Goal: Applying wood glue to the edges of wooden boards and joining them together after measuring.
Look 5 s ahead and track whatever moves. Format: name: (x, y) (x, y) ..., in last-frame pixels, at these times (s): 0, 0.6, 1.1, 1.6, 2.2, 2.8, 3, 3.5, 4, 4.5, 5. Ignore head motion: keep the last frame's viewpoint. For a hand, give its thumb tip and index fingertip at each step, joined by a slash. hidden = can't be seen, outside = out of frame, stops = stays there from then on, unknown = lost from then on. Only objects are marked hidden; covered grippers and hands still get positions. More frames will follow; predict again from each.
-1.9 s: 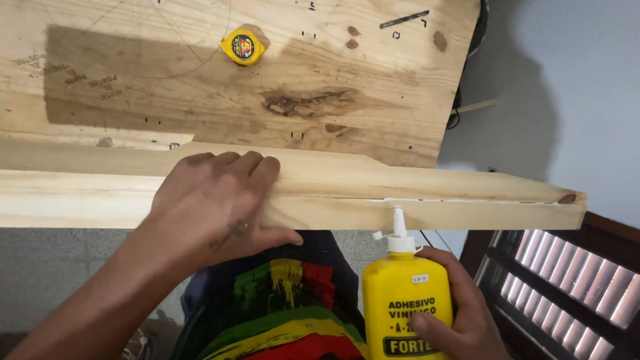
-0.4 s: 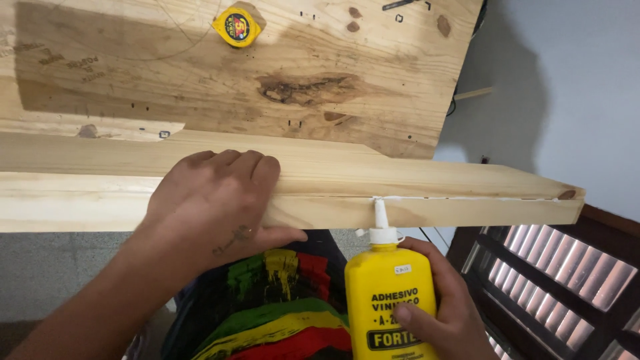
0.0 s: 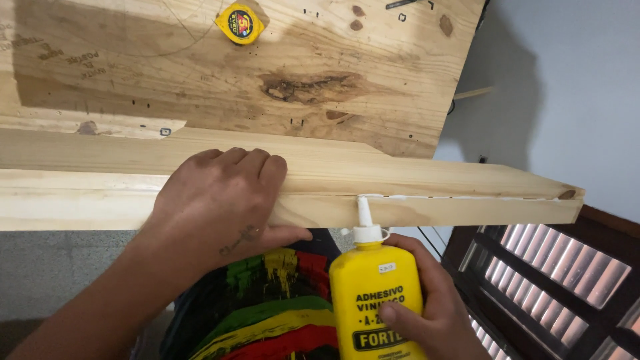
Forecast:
yellow glue bottle: (376, 298) (380, 298) (359, 300) (328, 301) (306, 301) (258, 299) (245, 311) (349, 321) (536, 135) outside outside
joined pine board assembly: (292, 192) (285, 191) (265, 190) (258, 191) (245, 190) (212, 184) (215, 186) (257, 192) (281, 207) (279, 203) (299, 210)
left hand: (311, 235)/(263, 184) (292, 239)/(265, 194) (212, 232)/(207, 184) (208, 218)/(205, 179) (208, 230)/(198, 182) (147, 229)/(126, 159) (148, 228)/(129, 165) (212, 251)/(227, 197) (240, 240)/(247, 183) (265, 231)/(254, 178) (260, 253)/(272, 197)
right hand: (377, 307)/(381, 249) (372, 309)/(380, 247) (353, 308)/(363, 248) (323, 311)/(336, 250) (298, 312)/(314, 246) (239, 319)/(269, 239) (203, 357)/(265, 251) (371, 357)/(408, 322) (494, 164)/(602, 123) (344, 10)/outside (453, 73)/(478, 15)

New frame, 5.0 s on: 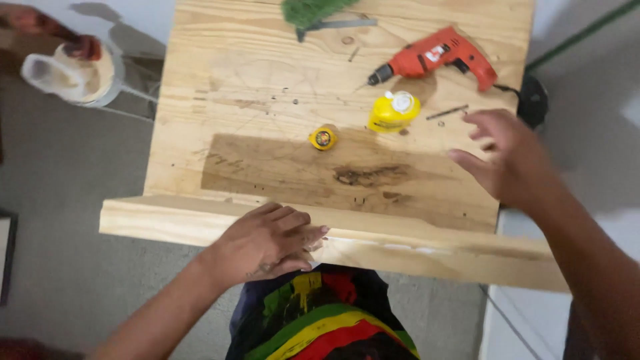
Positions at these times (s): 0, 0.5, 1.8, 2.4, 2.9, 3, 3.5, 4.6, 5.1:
joined pine board assembly: (340, 243) (351, 238) (333, 233) (333, 232) (328, 229) (328, 229) (333, 232) (374, 247) (394, 253)
left hand: (313, 268)/(324, 232) (293, 267)/(318, 224) (296, 266)/(318, 222) (297, 266)/(318, 221) (298, 261)/(317, 221) (294, 258)/(317, 221) (286, 271)/(319, 226) (325, 274)/(370, 241) (356, 275)/(405, 246)
right hand: (456, 157)/(467, 121) (394, 280)/(433, 264) (336, 245)/(377, 243) (352, 255)/(397, 247) (310, 249)/(342, 240) (302, 254)/(330, 241) (377, 261)/(422, 255) (396, 271)/(476, 283) (396, 272)/(469, 274)

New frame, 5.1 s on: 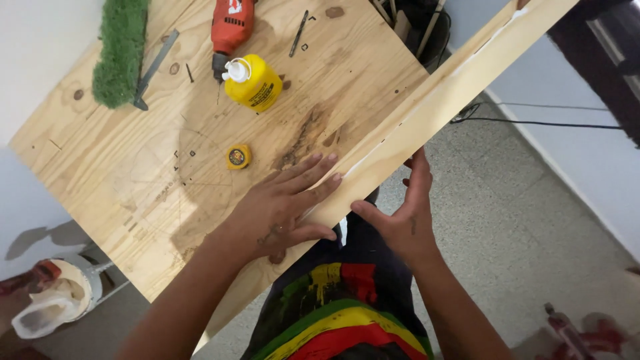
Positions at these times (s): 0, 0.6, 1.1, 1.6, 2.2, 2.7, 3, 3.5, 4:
joined pine board assembly: (340, 190) (370, 163) (381, 155) (391, 146) (383, 148) (391, 145) (393, 142) (390, 146) (392, 140)
left hand: (332, 236)/(340, 176) (358, 209)/(372, 147) (371, 198)/(384, 134) (383, 187)/(394, 124) (364, 197)/(375, 144) (387, 179)/(396, 121) (396, 170)/(406, 112) (387, 179)/(396, 122) (399, 161)/(411, 107)
right hand: (354, 203)/(416, 140) (355, 200)/(403, 136) (357, 197)/(399, 128) (362, 194)/(396, 129) (355, 196)/(392, 134) (353, 199)/(394, 133) (352, 203)/(389, 140) (352, 203)/(382, 140) (353, 199)/(382, 138)

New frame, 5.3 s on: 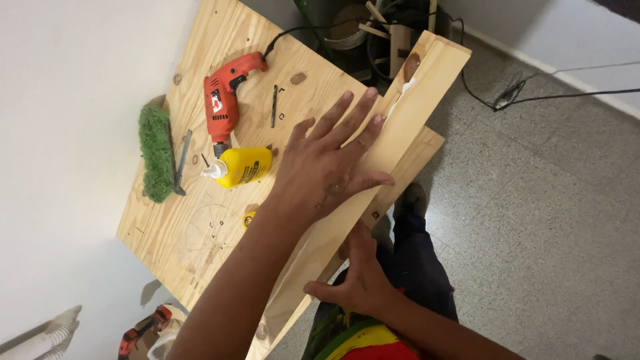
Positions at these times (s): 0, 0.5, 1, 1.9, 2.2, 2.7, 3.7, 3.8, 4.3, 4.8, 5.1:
joined pine board assembly: (340, 218) (342, 213) (346, 206) (344, 212) (340, 217) (342, 210) (344, 203) stops
left hand: (392, 180)/(379, 117) (408, 162)/(391, 91) (422, 142)/(408, 63) (385, 183)/(377, 118) (376, 198)/(367, 135) (391, 170)/(385, 104) (441, 127)/(421, 37) (446, 126)/(423, 35) (420, 152)/(411, 62) (416, 144)/(408, 70) (440, 127)/(417, 44)

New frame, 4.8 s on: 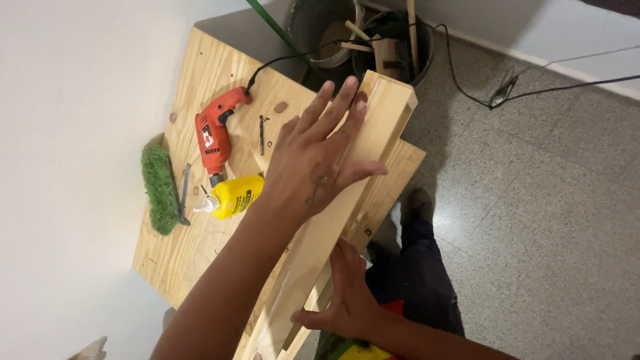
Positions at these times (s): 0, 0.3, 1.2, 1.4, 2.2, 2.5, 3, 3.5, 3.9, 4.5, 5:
joined pine board assembly: (320, 234) (319, 233) (323, 216) (322, 219) (327, 225) (330, 227) (329, 226) (325, 237) (310, 275) (288, 298) (282, 321)
left hand: (382, 171)/(364, 104) (402, 153)/(369, 79) (348, 231)/(285, 153) (352, 231)/(287, 160) (364, 240)/(297, 173) (366, 239)/(302, 172) (366, 236)/(299, 174) (362, 246)/(288, 188) (330, 298)/(262, 242) (322, 310)/(253, 266) outside/(242, 308)
right hand: (294, 317)/(319, 235) (293, 318)/(319, 237) (397, 189)/(392, 139) (380, 177)/(357, 130) (400, 129)/(379, 80) (403, 116)/(391, 77) (403, 122)/(397, 86) (401, 135)/(396, 88) (356, 220)/(352, 178) (333, 228)/(337, 183) (405, 283)/(401, 265)

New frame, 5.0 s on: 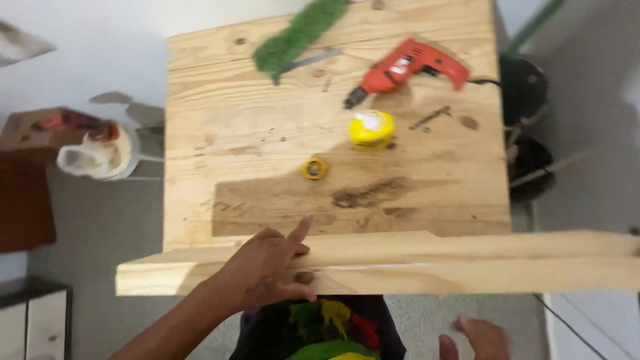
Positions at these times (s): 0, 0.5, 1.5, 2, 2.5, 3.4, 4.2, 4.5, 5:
joined pine board assembly: (345, 265) (282, 258) (213, 250) (254, 252) (293, 253) (313, 264) (436, 278) (447, 283) (433, 274)
left hand: (316, 301)/(311, 215) (203, 279)/(235, 234) (108, 238)/(104, 251) (126, 167)/(123, 162) (127, 175)/(129, 177) (202, 260)/(206, 257) outside outside (601, 245)/(597, 247)
right hand: (444, 334)/(450, 319) (300, 274)/(278, 251) (162, 273)/(189, 235) unknown

